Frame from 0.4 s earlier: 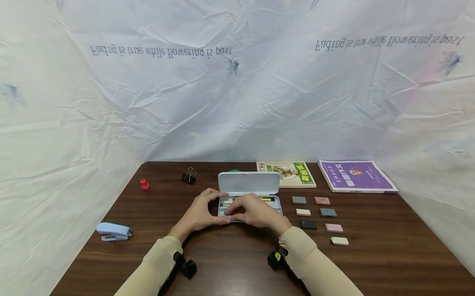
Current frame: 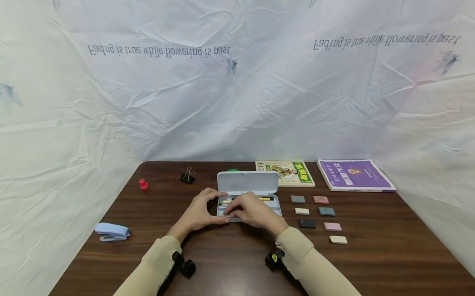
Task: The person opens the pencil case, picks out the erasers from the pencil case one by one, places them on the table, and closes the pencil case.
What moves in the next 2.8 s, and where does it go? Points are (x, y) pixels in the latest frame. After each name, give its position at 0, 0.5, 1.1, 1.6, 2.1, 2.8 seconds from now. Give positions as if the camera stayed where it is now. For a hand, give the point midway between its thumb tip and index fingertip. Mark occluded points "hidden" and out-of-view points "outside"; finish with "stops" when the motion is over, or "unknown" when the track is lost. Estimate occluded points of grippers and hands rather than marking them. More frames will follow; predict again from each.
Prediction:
gray-green eraser: hidden (228, 206) (276, 199) (312, 230) (311, 239) (313, 239)
right hand: (227, 217) (231, 210) (281, 202) (318, 232) (315, 245) (288, 187)

